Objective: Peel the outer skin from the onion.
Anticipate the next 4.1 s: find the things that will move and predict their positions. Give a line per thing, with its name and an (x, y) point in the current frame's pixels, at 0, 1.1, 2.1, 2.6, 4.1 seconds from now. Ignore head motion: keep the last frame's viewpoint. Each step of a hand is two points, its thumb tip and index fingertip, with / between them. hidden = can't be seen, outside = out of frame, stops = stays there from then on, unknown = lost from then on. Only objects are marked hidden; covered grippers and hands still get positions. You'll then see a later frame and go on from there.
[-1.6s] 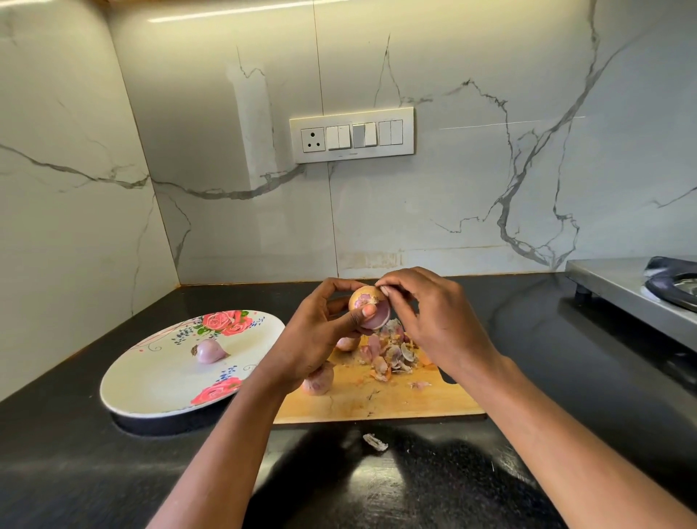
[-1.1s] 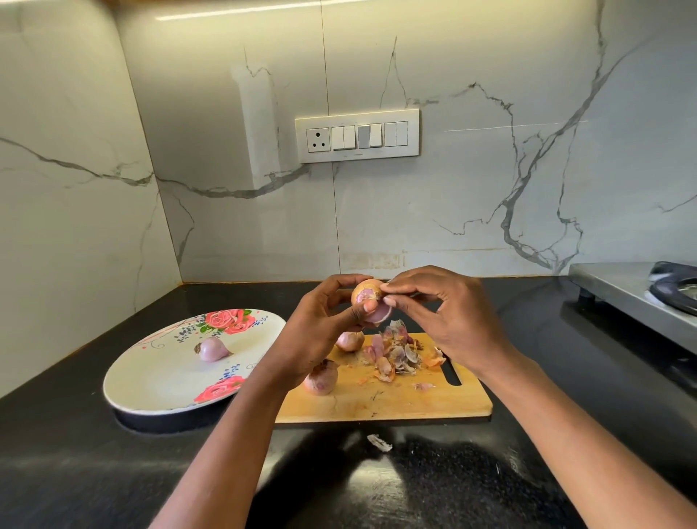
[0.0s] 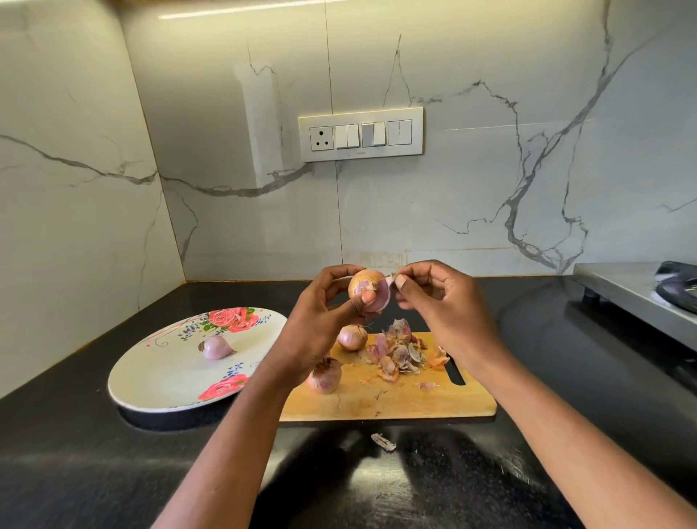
small red onion: (369, 291) (362, 285) (377, 306) (379, 297) (366, 298)
left hand: (370, 297)/(363, 273) (361, 289)/(355, 268) (389, 322)/(375, 285) (378, 308)/(373, 279) (379, 314)/(361, 283)
right hand: (399, 280)/(397, 276) (403, 301)/(395, 303) (390, 302)/(386, 283) (406, 290)/(396, 274) (396, 323)/(385, 322)

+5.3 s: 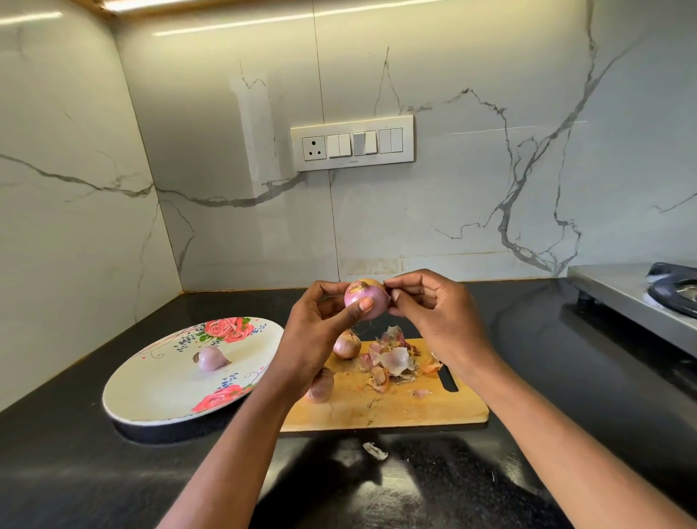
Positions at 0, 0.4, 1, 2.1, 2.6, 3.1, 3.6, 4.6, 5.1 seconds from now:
small red onion: (366, 299) (361, 297) (359, 298) (357, 296) (321, 276) (357, 304) (364, 312) (362, 308) (365, 314)
left hand: (368, 305)/(354, 292) (365, 302)/(351, 288) (368, 312)/(355, 292) (356, 301)/(357, 288) (320, 282)/(321, 270) (368, 325)/(351, 286) (370, 332)/(363, 288) (369, 328)/(360, 286) (371, 334)/(366, 289)
right hand: (392, 295)/(387, 285) (385, 298)/(391, 279) (384, 294)/(392, 280) (377, 303)/(374, 286) (377, 327)/(364, 328) (381, 300)/(375, 282) (382, 307)/(378, 294) (405, 312)/(390, 315) (377, 318)/(370, 299)

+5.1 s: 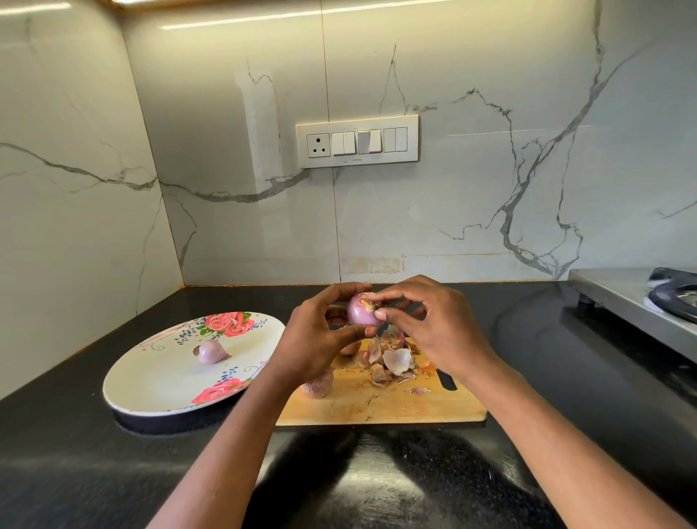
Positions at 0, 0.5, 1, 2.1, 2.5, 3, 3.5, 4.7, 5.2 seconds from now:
small red onion: (366, 311) (368, 307) (362, 308) (368, 308) (364, 303) (363, 299) (362, 296) (348, 287) (363, 301)
left hand: (371, 331)/(367, 286) (372, 331)/(367, 287) (370, 327)/(360, 289) (373, 325)/(363, 288) (370, 317)/(358, 284) (364, 304)/(362, 280) (367, 316)/(354, 280) (344, 286)/(342, 276) (354, 287)/(359, 290)
right hand: (378, 316)/(372, 296) (390, 297)/(389, 293) (382, 309)/(377, 290) (393, 297)/(398, 281) (389, 314)/(383, 299) (387, 299)/(383, 289) (385, 299)/(382, 289) (373, 321)/(373, 291) (377, 293)/(377, 282)

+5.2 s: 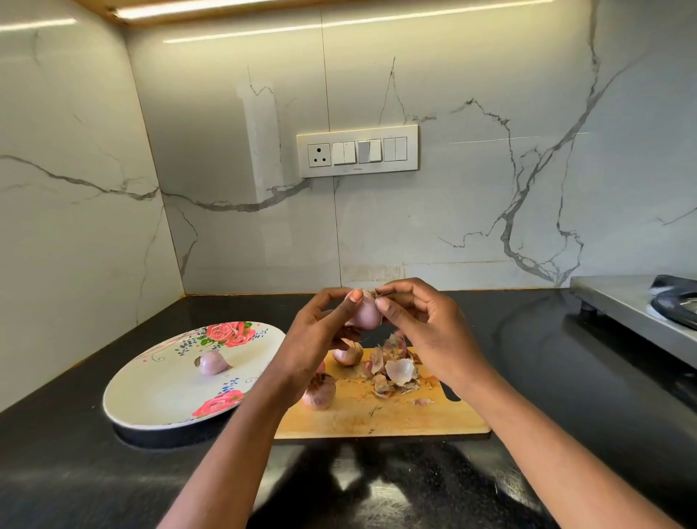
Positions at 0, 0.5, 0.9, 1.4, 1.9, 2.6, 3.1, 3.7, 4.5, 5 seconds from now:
left hand: (356, 297)/(361, 299) (341, 287)/(363, 303) (350, 296)/(366, 305) (359, 301)/(368, 301) (350, 295)/(365, 309) (357, 299)/(364, 290) (358, 304)/(364, 291) (351, 300)/(357, 289) (361, 306)/(363, 291) (359, 305)/(362, 289)
right hand: (379, 303)/(379, 292) (377, 306)/(380, 291) (385, 304)/(375, 290) (376, 315)/(377, 291) (380, 305)/(376, 293) (378, 310)/(375, 292) (383, 316)/(379, 298) (378, 314)/(375, 294) (393, 311)/(386, 303) (384, 307)/(384, 297)

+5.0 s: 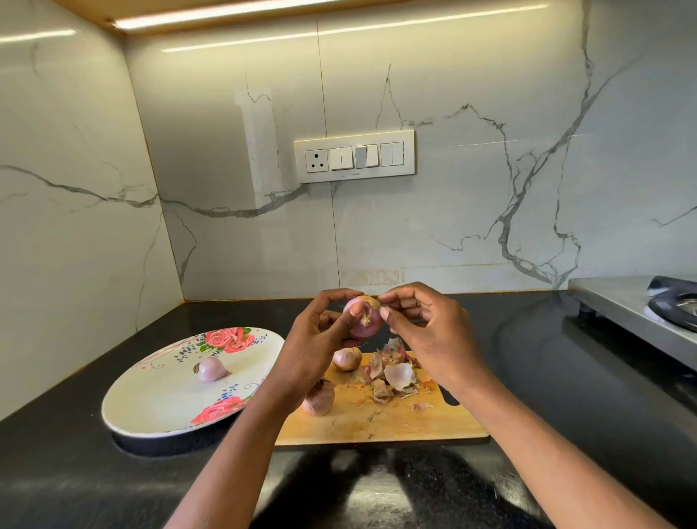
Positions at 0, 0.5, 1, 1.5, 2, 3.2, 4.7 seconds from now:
left hand: (357, 311)/(360, 294) (343, 302)/(351, 293) (351, 308)/(358, 296) (354, 309)/(354, 296) (354, 309)/(353, 296) (347, 300)/(361, 297) (360, 310)/(362, 294)
right hand: (382, 312)/(381, 302) (370, 320)/(372, 293) (376, 325)/(373, 302) (374, 320)/(379, 306) (388, 316)/(395, 303) (377, 317)/(373, 293) (381, 316)/(385, 314)

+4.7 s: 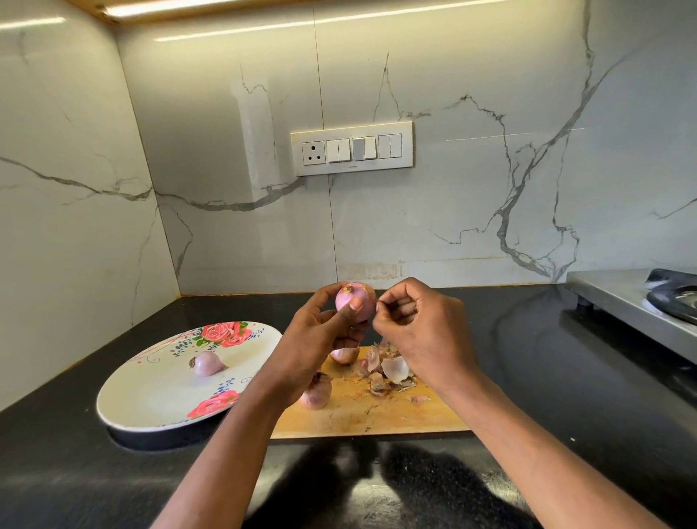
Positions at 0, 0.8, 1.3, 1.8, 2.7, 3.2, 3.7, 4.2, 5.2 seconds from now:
left hand: (357, 302)/(359, 287) (360, 303)/(362, 286) (359, 305)/(360, 285) (355, 301)/(356, 280) (361, 309)/(354, 281) (364, 311)/(358, 283) (359, 307)/(355, 276) (365, 316)/(362, 276) (364, 308)/(364, 275)
right hand: (378, 308)/(383, 306) (375, 306)/(372, 291) (380, 305)/(380, 301) (371, 307)/(377, 291) (373, 310)/(382, 288) (374, 311)/(390, 293) (377, 300)/(373, 289) (380, 305)/(379, 297) (383, 306)/(387, 303)

